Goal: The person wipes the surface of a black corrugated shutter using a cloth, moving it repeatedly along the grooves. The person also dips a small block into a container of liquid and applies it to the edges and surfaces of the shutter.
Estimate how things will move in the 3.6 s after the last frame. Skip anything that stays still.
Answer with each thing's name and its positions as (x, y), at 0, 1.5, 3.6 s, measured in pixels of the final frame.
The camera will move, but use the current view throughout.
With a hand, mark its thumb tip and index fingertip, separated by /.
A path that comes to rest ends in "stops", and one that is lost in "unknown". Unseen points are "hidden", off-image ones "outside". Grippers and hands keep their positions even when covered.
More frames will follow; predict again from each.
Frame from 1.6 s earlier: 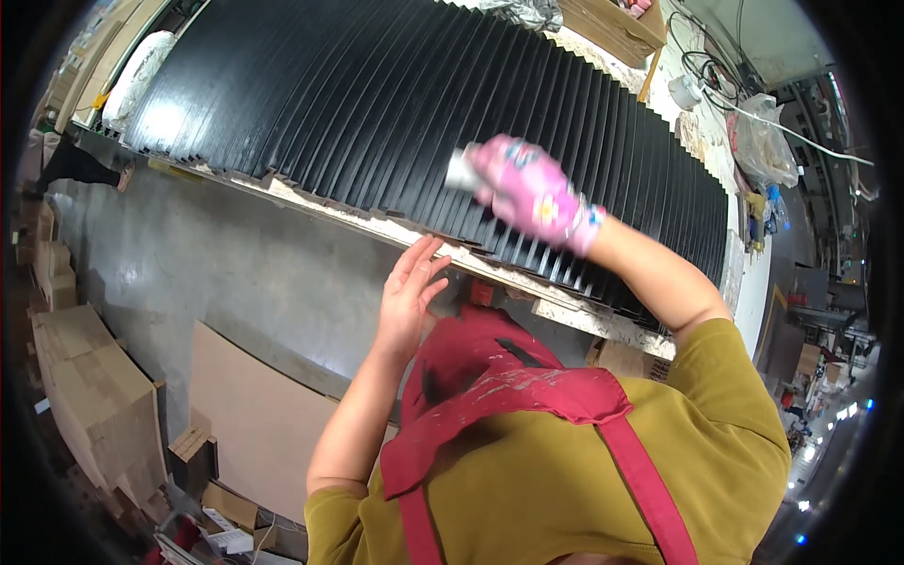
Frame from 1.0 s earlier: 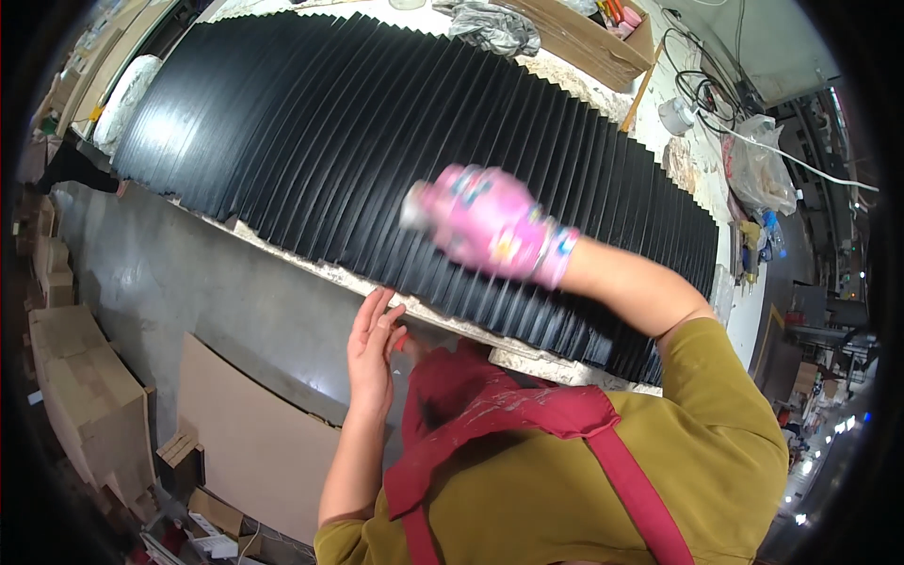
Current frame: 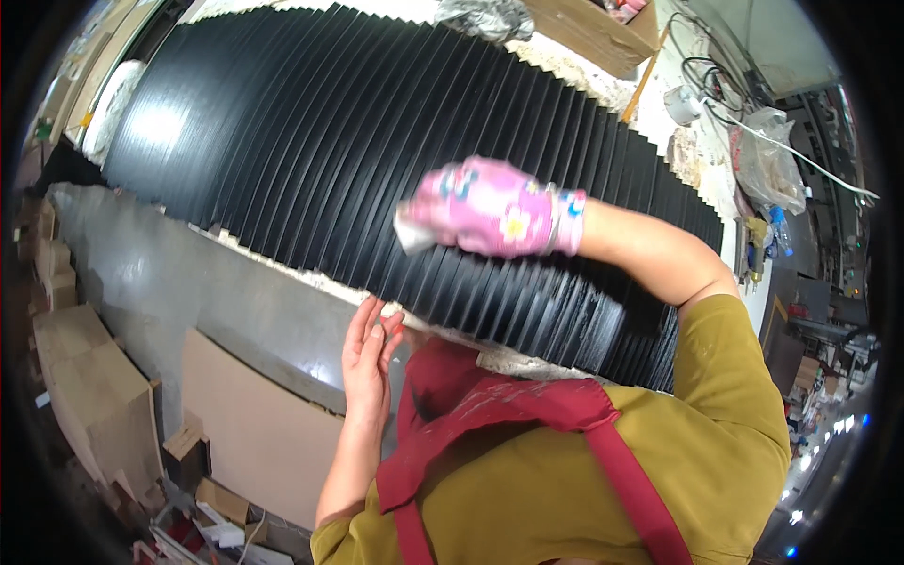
small white and black sponge block: (412, 230) (468, 165) (553, 158)
left hand: (377, 324)/(369, 298) (423, 349)/(398, 318) (468, 370)/(452, 337)
right hand: (451, 231)/(412, 212) (496, 177)/(466, 155) (565, 182)/(559, 166)

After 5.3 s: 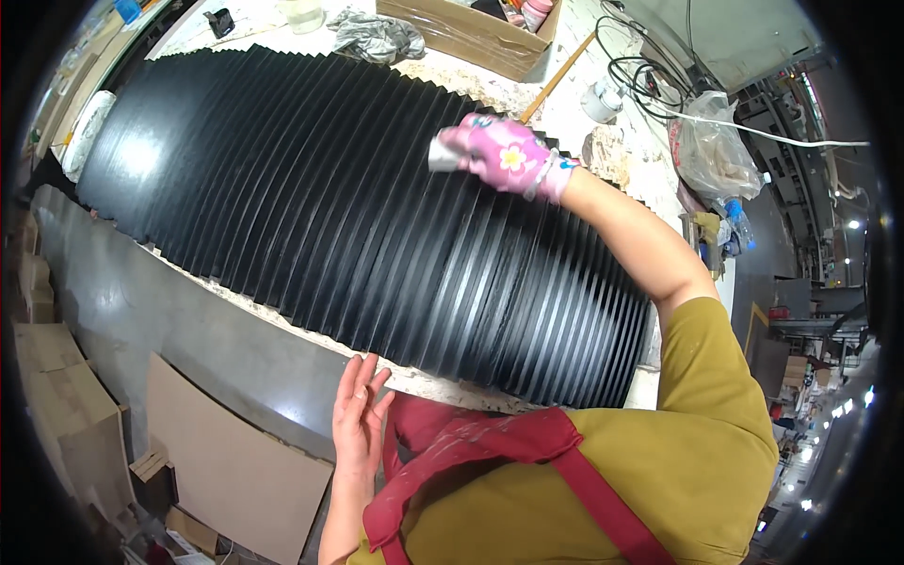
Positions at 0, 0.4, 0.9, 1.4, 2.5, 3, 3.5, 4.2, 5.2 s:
small white and black sponge block: (444, 154) (409, 244) (430, 174) (439, 166) (375, 295) (381, 307) (383, 291) (468, 123) (423, 312)
left hand: (361, 387)/(358, 358) (361, 386)/(358, 357) (361, 383)/(359, 354) (362, 381)/(360, 352) (382, 384)/(365, 349) (382, 386)/(365, 352) (379, 389)/(362, 358) (373, 385)/(354, 356) (380, 391)/(352, 360)
right hand: (464, 148)/(452, 132) (439, 241)/(420, 205) (453, 189)/(437, 162) (461, 181)/(451, 155) (405, 319)/(381, 281) (416, 324)/(383, 296) (406, 311)/(384, 277) (481, 136)/(464, 110) (443, 276)/(425, 264)

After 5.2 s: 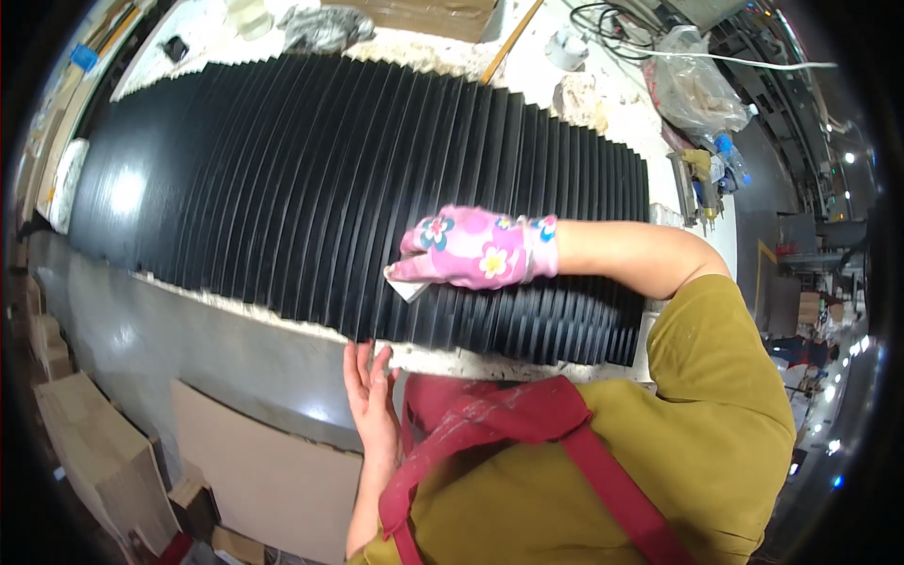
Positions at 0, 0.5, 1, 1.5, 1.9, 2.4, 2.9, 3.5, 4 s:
small white and black sponge block: (407, 285) (375, 295) (356, 322) (444, 180) (441, 165) (421, 358) (411, 189) (472, 115) (439, 153)
left hand: (380, 371)/(350, 345) (393, 372)/(368, 335) (380, 366)/(352, 332) (404, 364)/(374, 338) (412, 368)/(380, 345) (402, 368)/(381, 342) (409, 373)/(384, 347) (442, 371)/(414, 345) (440, 369)/(396, 345)
right hand: (421, 246)/(402, 237) (405, 284)/(378, 266) (391, 334)/(370, 312) (467, 179)/(453, 165) (459, 157)/(439, 146) (434, 319)/(417, 311) (452, 191)/(432, 173) (477, 138)/(465, 117) (459, 179)/(440, 146)

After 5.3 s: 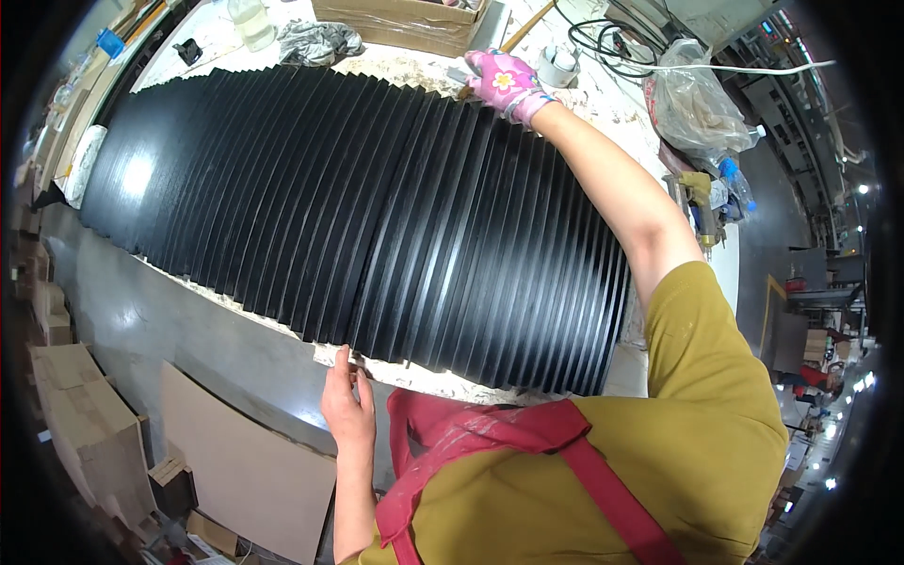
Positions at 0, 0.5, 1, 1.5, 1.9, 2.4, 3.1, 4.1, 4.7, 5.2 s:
small white and black sponge block: (460, 76) (422, 111) (431, 220) (447, 209) (437, 381) (438, 249) (481, 105) (479, 108) (411, 140) (320, 211)
left hand: (358, 376)/(343, 347) (352, 375)/(340, 348) (422, 389)/(406, 368) (423, 388)/(409, 369) (410, 382)/(408, 363) (412, 389)/(409, 363) (405, 387)/(410, 360) (402, 385)/(396, 367) (355, 369)/(342, 354) (329, 365)/(297, 350)
right hand: (466, 79)/(471, 67) (427, 130)/(430, 119) (457, 216)/(448, 205) (465, 199)/(468, 187) (463, 352)/(444, 345) (461, 284)/(438, 250) (493, 119)/(487, 95) (496, 113)/(478, 96) (429, 148)/(417, 126) (339, 220)/(327, 198)

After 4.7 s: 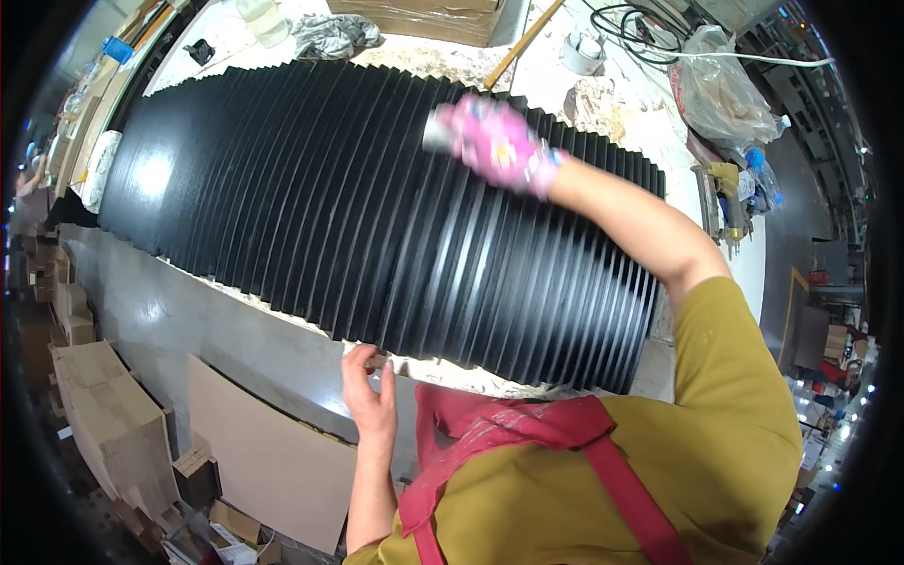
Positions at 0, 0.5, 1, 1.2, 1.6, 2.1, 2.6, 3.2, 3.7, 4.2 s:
small white and black sponge block: (438, 131) (346, 207) (355, 257) (331, 102) (292, 166) (400, 76) (394, 124) (440, 84) (454, 137) (566, 294)
left hand: (384, 365)/(371, 350) (358, 362)/(325, 347) (357, 350)/(326, 329) (348, 349)/(315, 327) (335, 335)/(313, 316) (323, 346)/(304, 326) (332, 347)/(309, 324) (326, 346)/(308, 324) (284, 333)/(281, 308) (434, 89)/(436, 73)
right hand: (456, 139)/(443, 117) (367, 215)/(353, 193) (369, 240)/(366, 231) (345, 124)/(334, 110) (313, 180)/(303, 167) (421, 82)/(400, 61) (417, 132)/(393, 102) (451, 89)/(447, 70) (465, 149)/(466, 134) (569, 312)/(568, 284)

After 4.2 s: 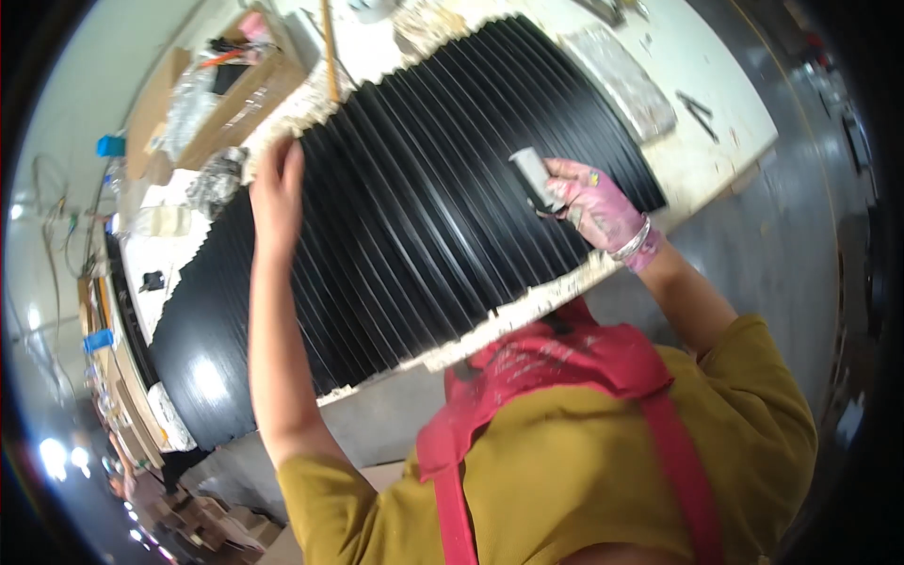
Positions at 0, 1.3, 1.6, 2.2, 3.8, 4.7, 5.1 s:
small white and black sponge block: (534, 177) (504, 329) (540, 304) (526, 125) (477, 245) (514, 304) (440, 203)
long black slat: hidden (436, 197) (444, 196) (415, 208) stops
left hand: (297, 150)/(289, 138) (369, 81)/(353, 88) (375, 84)/(351, 82) (409, 299)/(410, 302) (508, 312)/(514, 308) (507, 307)/(512, 299) (520, 310)/(526, 301)
right hand: (547, 187)/(530, 167) (510, 343)/(510, 306) (549, 317)/(542, 281) (546, 111)/(515, 117) (510, 231)/(467, 230) (546, 285)/(500, 288) (476, 188)/(442, 183)

